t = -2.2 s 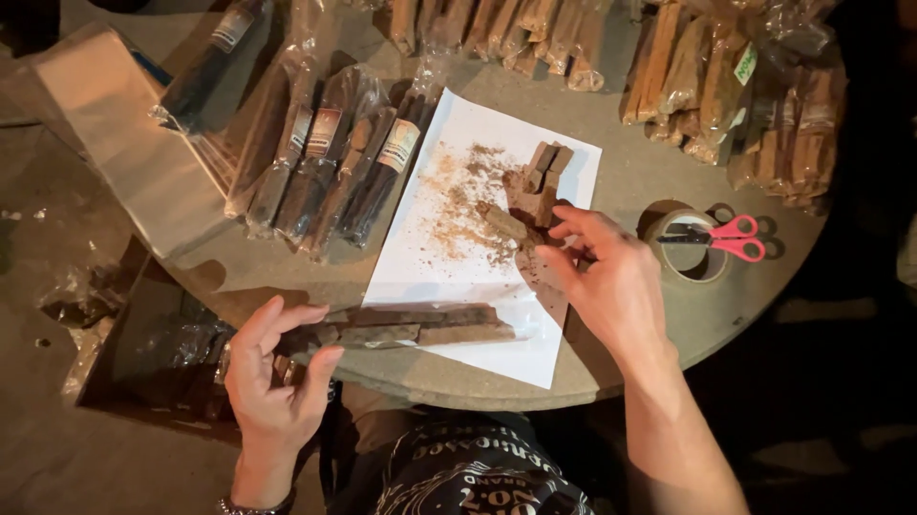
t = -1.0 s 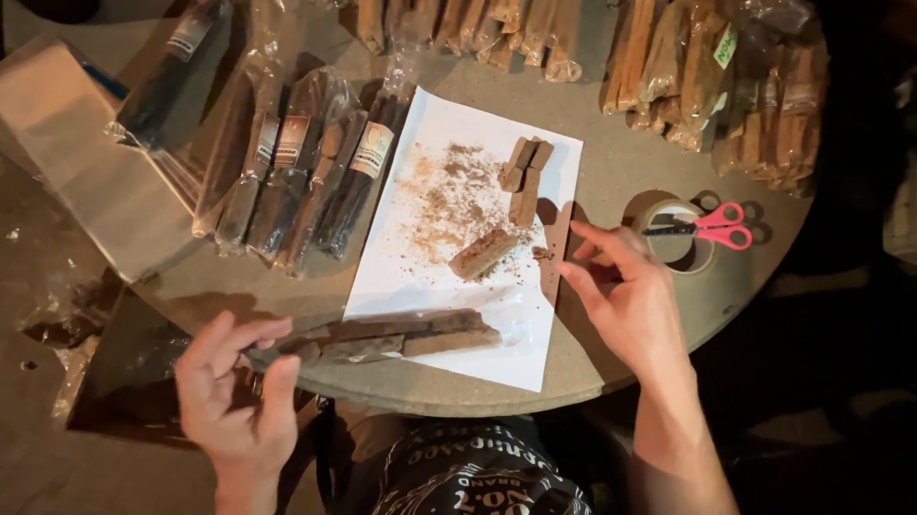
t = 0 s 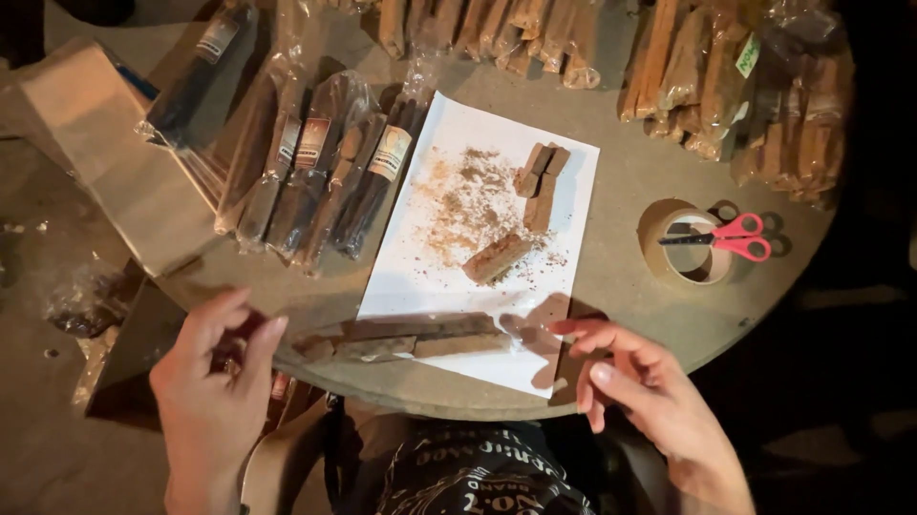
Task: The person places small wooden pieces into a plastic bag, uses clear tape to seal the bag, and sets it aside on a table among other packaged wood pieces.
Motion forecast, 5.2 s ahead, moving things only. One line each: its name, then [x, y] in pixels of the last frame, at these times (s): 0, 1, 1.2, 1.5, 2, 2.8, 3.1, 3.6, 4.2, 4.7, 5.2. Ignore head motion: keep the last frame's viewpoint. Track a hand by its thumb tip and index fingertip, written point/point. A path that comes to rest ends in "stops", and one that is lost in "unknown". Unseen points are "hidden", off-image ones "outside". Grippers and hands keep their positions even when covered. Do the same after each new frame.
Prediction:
clear plastic bag with wood pieces: [413, 336] [372, 343] [376, 341] [380, 347] [360, 346] [366, 347] [391, 339] [460, 327] stops
long light-brown wood piece: [497, 259] [497, 259] [497, 259] [497, 259] [497, 259] [497, 259] [497, 259] [497, 259] [529, 245] [528, 253] [528, 253]
left hand: [279, 327]/[251, 296] [306, 356]/[305, 312] [321, 376]/[316, 325] [324, 371]/[313, 304] [307, 369]/[253, 299] [311, 369]/[259, 290] [309, 370]/[252, 287] [426, 295]/[430, 267] [520, 281]/[517, 252] [460, 219]/[454, 188] [237, 265]/[237, 258]
right hand: [594, 367]/[571, 350] [529, 374]/[504, 351] [531, 376]/[503, 357] [531, 379]/[504, 357] [514, 379]/[485, 355] [488, 391]/[455, 367] [526, 385]/[494, 336] [617, 305]/[612, 265] [607, 304]/[608, 273] [616, 302]/[615, 271] [625, 298]/[620, 276]

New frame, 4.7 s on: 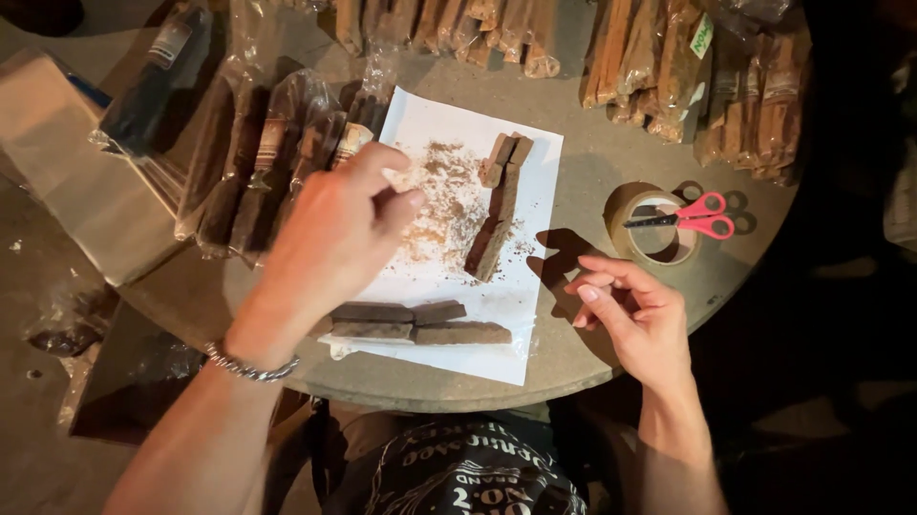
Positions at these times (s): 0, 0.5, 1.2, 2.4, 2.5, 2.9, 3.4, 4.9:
clear plastic bag with wood pieces: [420, 323] [420, 323] [420, 323] [420, 323] [420, 323] [420, 323] [373, 317] [393, 313]
small brown wood piece: [491, 173] [491, 173] [491, 173] hidden hidden hidden hidden [491, 311]
left hand: [418, 213]/[411, 183] [196, 272]/[196, 265] [281, 245]/[277, 223] [471, 177]/[478, 141] [466, 171]/[468, 151] [557, 273]/[567, 213] [578, 319]/[566, 243] [302, 306]/[281, 289]
right hand: [584, 288]/[582, 258] [592, 285]/[586, 263] [600, 280]/[593, 258] [621, 282]/[611, 257] [619, 281]/[611, 256] [554, 309]/[572, 253] [555, 332]/[562, 314] [503, 329]/[516, 288]

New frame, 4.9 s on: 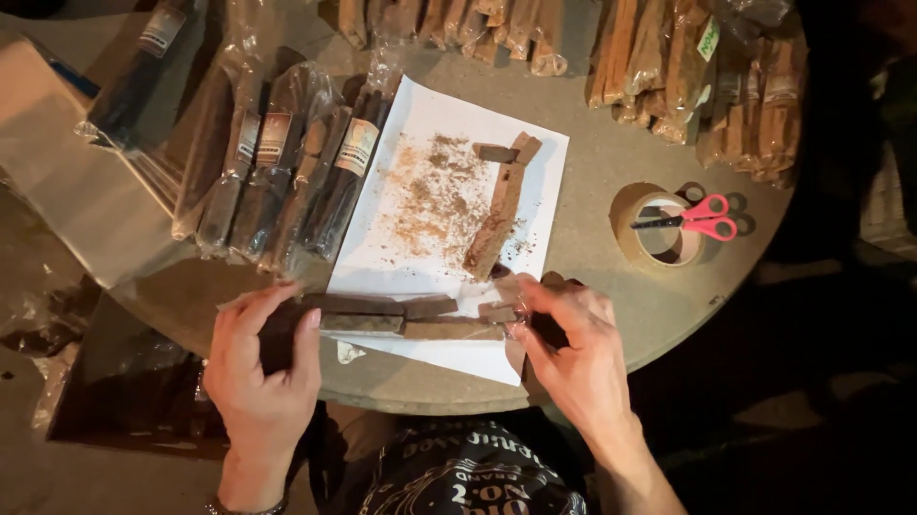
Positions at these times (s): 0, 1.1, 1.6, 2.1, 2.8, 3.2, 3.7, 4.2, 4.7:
clear plastic bag with wood pieces: [408, 318] [401, 313] [394, 317] [360, 315] [359, 311] [375, 314] [364, 319] [357, 319] [355, 320]
short dark wood piece: [496, 153] [496, 153] [496, 153] [496, 153] [551, 294] [530, 323] hidden hidden hidden
left hand: [310, 309]/[289, 292] [427, 331]/[452, 284] [445, 331]/[472, 279] [452, 343]/[466, 278] [449, 343]/[465, 281] [457, 337]/[467, 282] [457, 341]/[465, 282] [459, 335]/[469, 284] [449, 334]/[472, 288]
right hand: [511, 331]/[524, 289] [488, 356]/[517, 277] [484, 361]/[507, 276] [511, 179]/[512, 141] [562, 307]/[568, 265] [527, 335]/[543, 274] [520, 332]/[517, 285] [519, 336]/[513, 290] [524, 342]/[512, 296]

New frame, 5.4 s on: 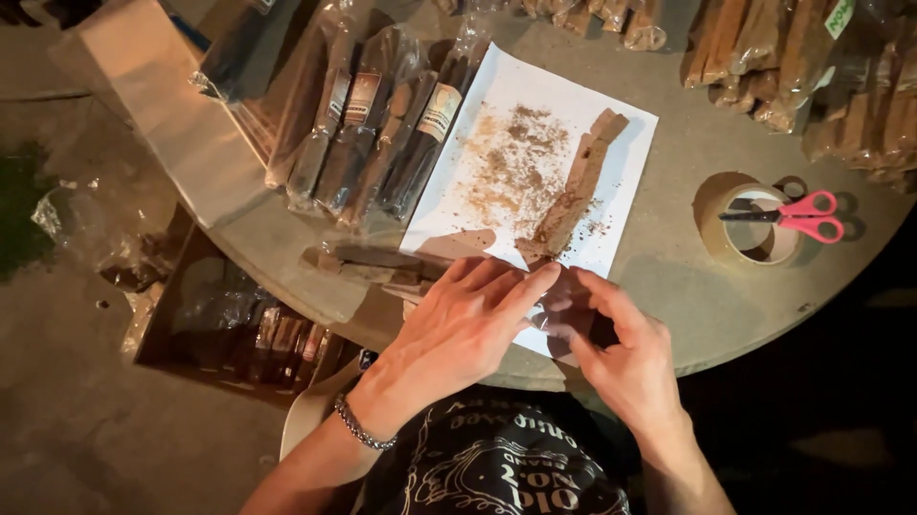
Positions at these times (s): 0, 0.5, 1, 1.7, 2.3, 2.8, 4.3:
clear plastic bag with wood pieces: [408, 279] [413, 278] [446, 286] [427, 282] [432, 281] [432, 281] [411, 268]
left hand: [525, 307]/[550, 264] [526, 305]/[551, 266] [441, 296]/[425, 248] [341, 279]/[346, 258] [347, 274]/[349, 264] [358, 281]/[357, 244] [493, 318]/[521, 261]
right hand: [569, 332]/[583, 275] [579, 331]/[572, 279] [562, 328]/[563, 303] [546, 327]/[556, 300] [548, 328]/[571, 293] [548, 327]/[571, 284] [552, 323]/[568, 281]

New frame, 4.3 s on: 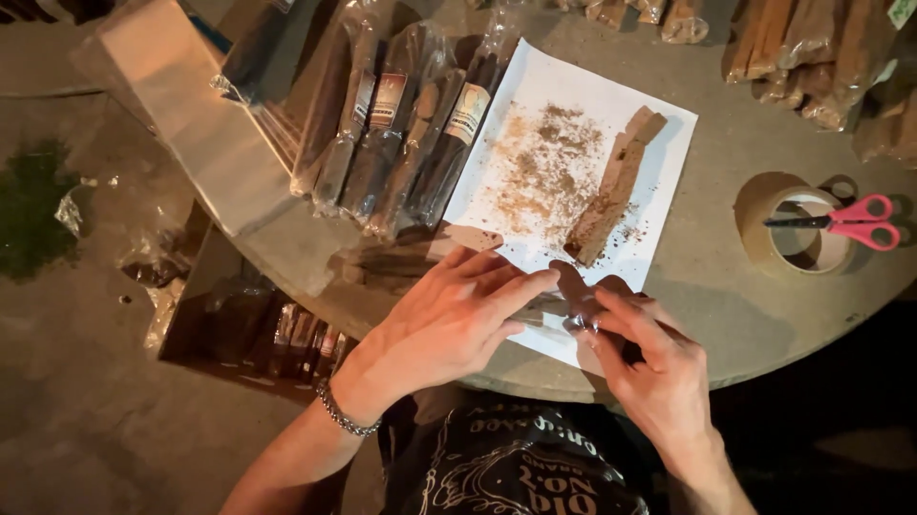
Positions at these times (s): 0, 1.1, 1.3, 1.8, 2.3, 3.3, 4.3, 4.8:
clear plastic bag with wood pieces: [437, 279] [450, 286] [450, 285] [463, 292] [470, 291] [471, 283] stops
short dark wood piece: [556, 306] [546, 306] [545, 305] [546, 306] [555, 309] [563, 302] [580, 174] [580, 174]
left hand: [522, 331]/[553, 274] [345, 289]/[337, 251] [353, 291]/[347, 245] [447, 315]/[465, 234] [454, 299]/[468, 244] [533, 323]/[560, 274] [529, 324]/[546, 272] [389, 285]/[363, 253]
right hand: [583, 335]/[600, 293] [579, 335]/[592, 283] [578, 334]/[592, 281] [582, 333]/[595, 282] [581, 333]/[601, 285] [590, 325]/[612, 275] [662, 138]/[704, 28] [613, 319]/[606, 285]

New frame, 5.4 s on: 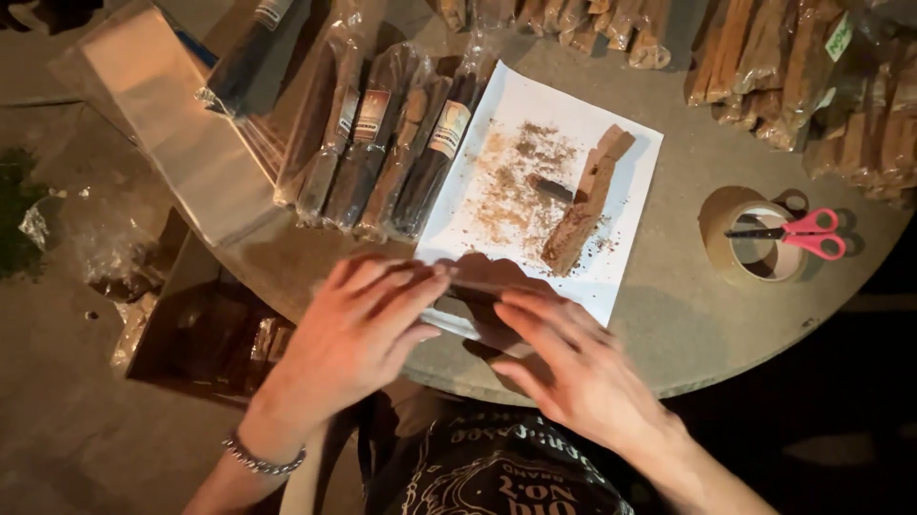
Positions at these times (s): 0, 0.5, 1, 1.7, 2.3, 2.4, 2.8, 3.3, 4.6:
clear plastic bag with wood pieces: [458, 300] [441, 303] [450, 307] [468, 307] [487, 306] [493, 306] [503, 307] [504, 304] [466, 294]
long light-brown wood piece: [570, 240] [570, 240] [570, 240] [574, 238] [584, 243] [626, 242] [667, 352] [644, 330] [608, 298]
left hand: [442, 330]/[443, 279] [421, 321]/[406, 258] [372, 313]/[366, 257] [542, 370]/[564, 291] [452, 343]/[415, 287] [456, 343]/[423, 288] [464, 335]/[433, 288] [468, 337]/[442, 289] [558, 333]/[561, 288]
right hand: [497, 369]/[502, 312] [504, 365]/[512, 290] [552, 372]/[557, 288] [633, 234]/[604, 201] [614, 253]/[602, 229] [656, 268]/[652, 242] [695, 374]/[696, 356] [668, 350]/[675, 337] [633, 319]/[641, 301]

